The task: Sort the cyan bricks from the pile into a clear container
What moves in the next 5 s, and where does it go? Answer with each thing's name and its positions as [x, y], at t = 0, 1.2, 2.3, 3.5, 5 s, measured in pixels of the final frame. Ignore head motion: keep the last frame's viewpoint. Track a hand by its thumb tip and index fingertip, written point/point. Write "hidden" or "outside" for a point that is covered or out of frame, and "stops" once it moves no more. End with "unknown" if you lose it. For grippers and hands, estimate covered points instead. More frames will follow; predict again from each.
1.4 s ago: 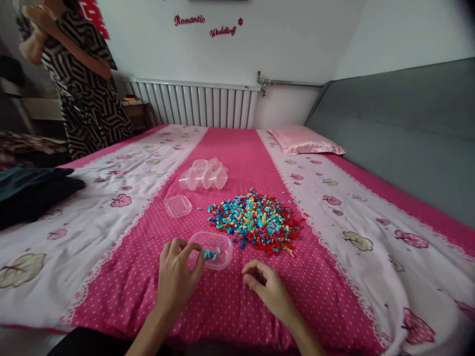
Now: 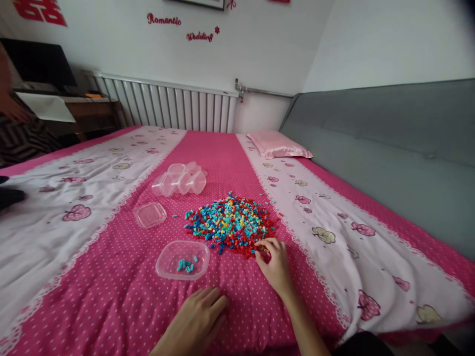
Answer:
left hand: [222, 312]/[226, 320] [222, 311]/[227, 319] [215, 295]/[220, 288] [212, 304]/[215, 312] [217, 310]/[224, 312]
right hand: [260, 249]/[257, 245] [264, 248]/[260, 242] [221, 288]/[221, 289] [238, 266]/[236, 275] [259, 235]/[258, 233]

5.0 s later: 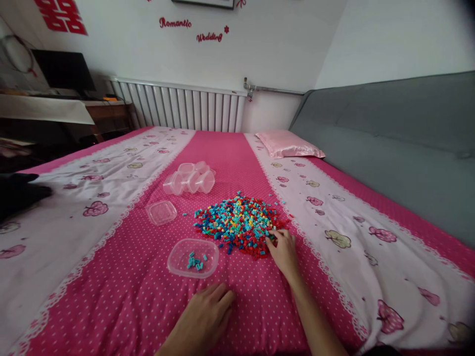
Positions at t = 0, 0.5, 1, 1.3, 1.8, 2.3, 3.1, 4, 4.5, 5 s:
clear plastic container: [193, 257] [193, 257] [193, 257] [193, 257] [193, 257] [193, 257] [193, 257] [193, 257] [199, 264] [204, 264]
small cyan brick: [267, 234] [268, 236] [271, 239] [235, 283] [232, 285] [229, 288] hidden hidden hidden hidden
left hand: [225, 308]/[233, 310] [226, 307]/[233, 311] [226, 303]/[232, 305] [223, 293]/[227, 280] [218, 297]/[232, 295] [186, 262]/[188, 258] [220, 295]/[227, 291] [181, 259]/[183, 247] [187, 259]/[186, 245] [204, 278]/[196, 247]
right hand: [268, 235]/[267, 233] [268, 234]/[269, 239] [271, 242]/[267, 242] [236, 282]/[237, 295] [230, 292]/[225, 306] [231, 287]/[233, 300] [221, 289]/[225, 298] [222, 285]/[224, 295] [226, 281]/[226, 292] [272, 235]/[268, 236]

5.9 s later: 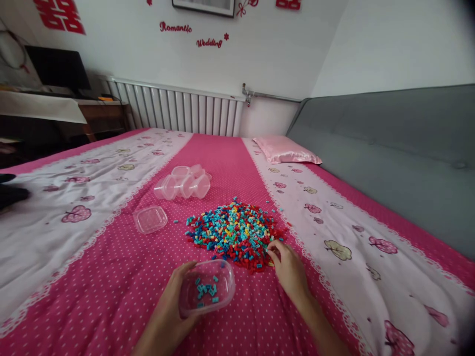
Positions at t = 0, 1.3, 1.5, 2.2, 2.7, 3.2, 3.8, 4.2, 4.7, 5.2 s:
clear plastic container: [207, 287] [217, 297] stops
left hand: [199, 302]/[195, 266] [216, 314]/[205, 273] stops

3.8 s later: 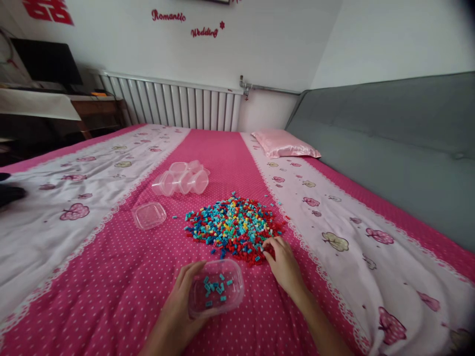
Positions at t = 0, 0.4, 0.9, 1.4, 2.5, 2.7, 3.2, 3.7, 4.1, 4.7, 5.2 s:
small cyan brick: hidden [263, 247] [264, 246] [264, 241] [242, 265] [237, 271] [233, 273] hidden hidden hidden hidden
right hand: [267, 251]/[263, 250] [265, 252]/[261, 245] [265, 249]/[263, 245] [262, 243]/[267, 244] [252, 253]/[249, 264] [237, 269]/[236, 274] [235, 271]/[227, 271] [257, 252]/[248, 251] [256, 248]/[252, 233] [259, 244]/[255, 231] [257, 244]/[252, 240]

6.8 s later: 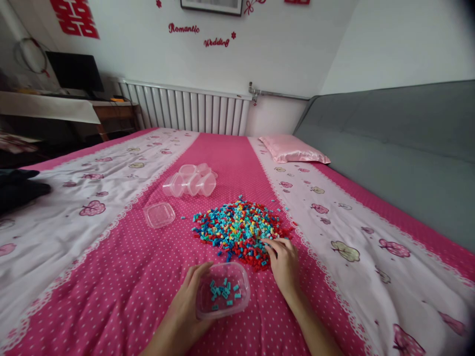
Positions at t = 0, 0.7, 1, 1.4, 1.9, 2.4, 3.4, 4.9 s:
small cyan brick: hidden hidden [246, 283] [248, 269] [245, 273] hidden hidden hidden
left hand: [218, 305]/[214, 266] [225, 309]/[215, 267] [225, 308]/[215, 267] [225, 309]/[216, 267] [223, 308]/[216, 267] [226, 311]/[216, 268] [223, 307]/[217, 267] [224, 307]/[216, 267]
right hand: [268, 242]/[262, 239] [251, 264]/[246, 266] [241, 281]/[229, 282] [246, 270]/[240, 267] [246, 267]/[239, 275] [237, 279]/[230, 273] [274, 248]/[270, 239] [265, 252]/[262, 243]

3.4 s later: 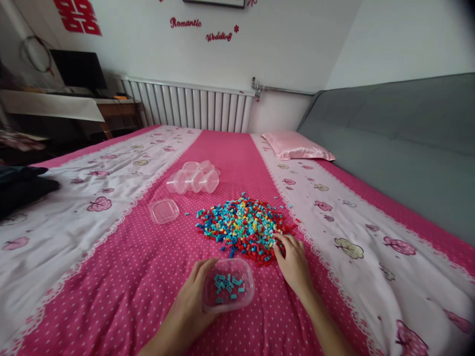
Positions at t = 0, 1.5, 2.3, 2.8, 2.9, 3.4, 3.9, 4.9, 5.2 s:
right hand: [276, 244]/[272, 235] [268, 247]/[265, 239] [271, 244]/[266, 237] [274, 240]/[269, 236] [274, 240]/[269, 235] [277, 238]/[270, 233] [277, 238]/[273, 236] [277, 236]/[274, 235] [279, 234]/[277, 236]

